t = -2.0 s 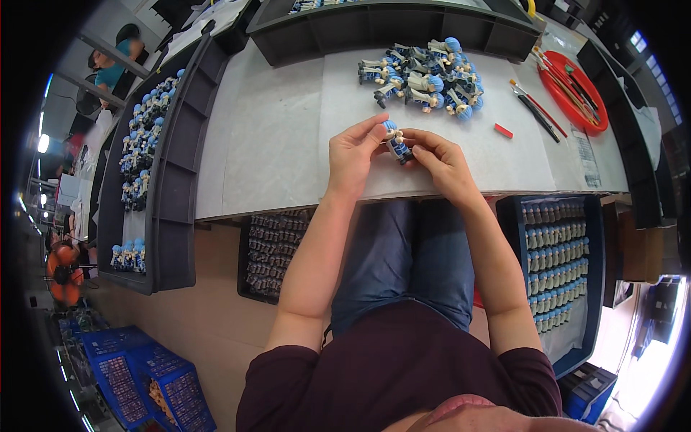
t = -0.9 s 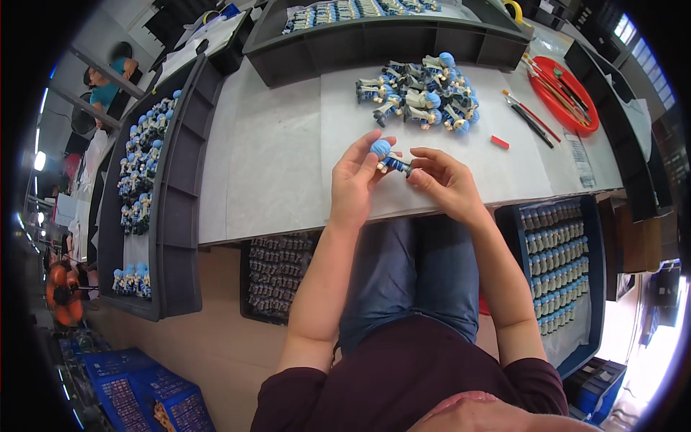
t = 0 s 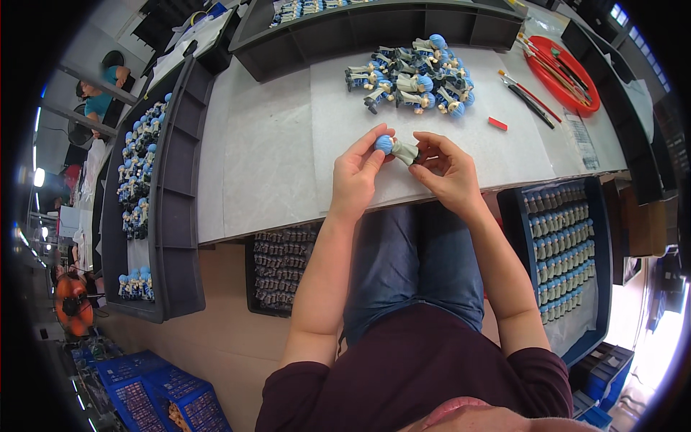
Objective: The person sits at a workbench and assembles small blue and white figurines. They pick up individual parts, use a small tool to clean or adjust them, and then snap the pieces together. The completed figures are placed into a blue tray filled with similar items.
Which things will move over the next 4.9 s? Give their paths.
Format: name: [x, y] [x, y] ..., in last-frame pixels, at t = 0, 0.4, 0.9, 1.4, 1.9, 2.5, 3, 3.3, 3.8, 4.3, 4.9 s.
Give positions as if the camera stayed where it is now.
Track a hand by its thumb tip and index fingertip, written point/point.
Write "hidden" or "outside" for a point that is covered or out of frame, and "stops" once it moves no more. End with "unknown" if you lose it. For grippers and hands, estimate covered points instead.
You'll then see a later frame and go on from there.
blue-haired figurine in grey coat: [398, 150] [397, 151] [397, 150] [397, 149] [397, 149] [406, 155] [396, 146] [398, 159] [596, 290] hidden hidden
left hand: [382, 149]/[386, 125] [380, 151]/[384, 122] [380, 151]/[383, 122] [381, 150]/[382, 121] [383, 151]/[381, 121] [385, 140]/[391, 143] [382, 148]/[383, 132] [375, 158]/[370, 143] [358, 146]/[361, 137] [365, 149]/[366, 141] [400, 157]/[400, 149]

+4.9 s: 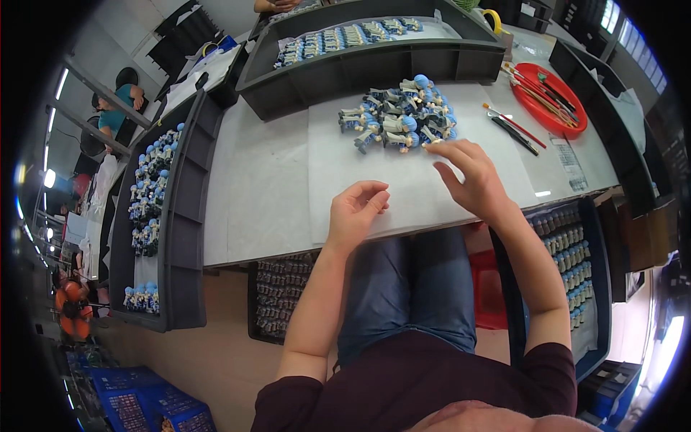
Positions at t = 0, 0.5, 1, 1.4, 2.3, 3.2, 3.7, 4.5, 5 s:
blue-haired figurine in grey coat: [413, 83] [415, 75] [380, 203] [375, 186] [379, 181] [381, 184] [380, 184] [380, 182] [379, 190]
left hand: [385, 194]/[386, 187] [391, 194]/[394, 187] [371, 179]/[385, 175] [357, 172]/[363, 163] [364, 182]/[363, 162] [372, 193]/[365, 159] [372, 195]/[364, 159] [367, 180]/[370, 164] [366, 181]/[370, 180]
right hand: [445, 164]/[438, 146] [414, 80]/[417, 65] [378, 171]/[380, 161] [390, 194]/[383, 174] [391, 196]/[396, 164] [392, 200]/[398, 161] [392, 200]/[398, 161] [401, 182]/[403, 161] [388, 204]/[389, 182]

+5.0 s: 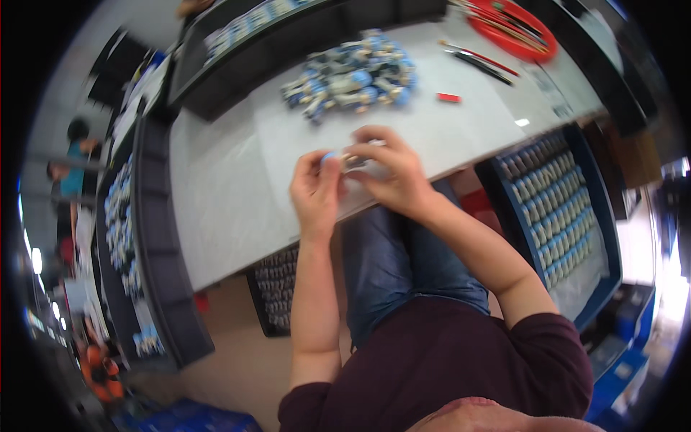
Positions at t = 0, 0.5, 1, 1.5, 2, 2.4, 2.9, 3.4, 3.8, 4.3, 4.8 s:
blue-haired figurine in grey coat: [343, 161] [569, 161] [588, 241] hidden hidden hidden hidden hidden hidden hidden hidden
blue-haired figurine in grey coat: hidden hidden hidden hidden [389, 89] [402, 108] [361, 138] [333, 160] [334, 159] [335, 157] [331, 149]
left hand: [326, 156]/[331, 153] [303, 161]/[306, 152] [310, 157]/[310, 149] [336, 163]/[332, 154] [341, 157]/[340, 149] [354, 160]/[352, 151] [341, 157]/[341, 138] [302, 153]/[313, 139] [304, 149]/[315, 140] [310, 149]/[315, 140] [315, 156]/[309, 136]
right hand: [357, 173]/[351, 149] [568, 170]/[574, 162] [589, 243]/[592, 239] [598, 214]/[604, 204] [405, 103]/[397, 80] [397, 122]/[395, 92] [346, 159]/[348, 119] [344, 160]/[340, 141] [348, 157]/[339, 147] [349, 175]/[340, 143] [351, 167]/[345, 127]

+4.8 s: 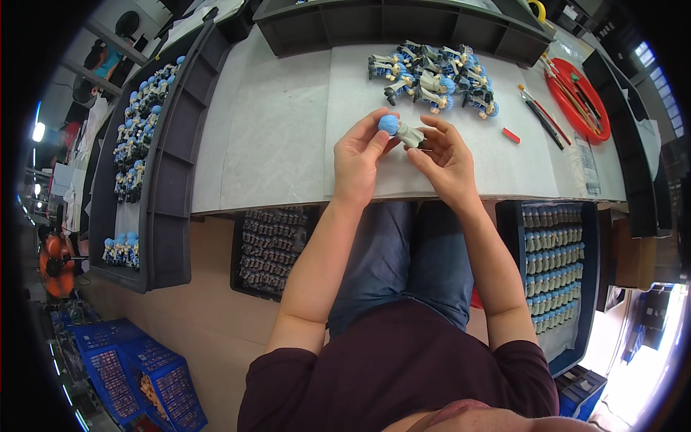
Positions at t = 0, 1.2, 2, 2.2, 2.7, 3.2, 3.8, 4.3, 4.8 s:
blue-haired figurine in grey coat: [401, 131] [401, 132] [401, 132] [402, 132] [402, 133] [404, 138] [401, 140] [397, 141] [403, 149]
right hand: [412, 155]/[422, 118] [409, 153]/[423, 119] [410, 150]/[423, 119] [411, 150]/[423, 119] [411, 151]/[422, 120] [412, 150]/[413, 136] [408, 152]/[420, 125] [407, 159]/[410, 140] [405, 162]/[410, 141]

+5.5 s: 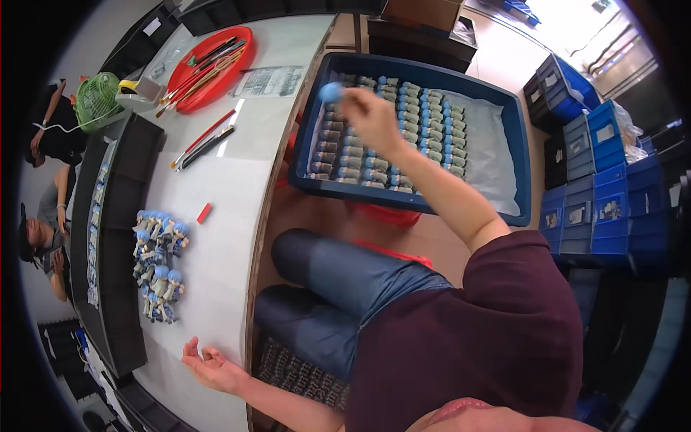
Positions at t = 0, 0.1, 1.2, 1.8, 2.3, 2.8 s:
blue-haired figurine in grey coat: [341, 96] [430, 82] hidden hidden hidden hidden
left hand: [180, 354]/[186, 338] [180, 354]/[185, 341] [193, 334]/[199, 329] [202, 323]/[203, 319] [207, 320]/[206, 317] [208, 319]/[206, 317]
right hand: [341, 111]/[337, 101] [430, 85]/[431, 83] [443, 88]/[446, 78] [242, 147]/[230, 131] [219, 176]/[213, 166] [220, 176]/[214, 167]

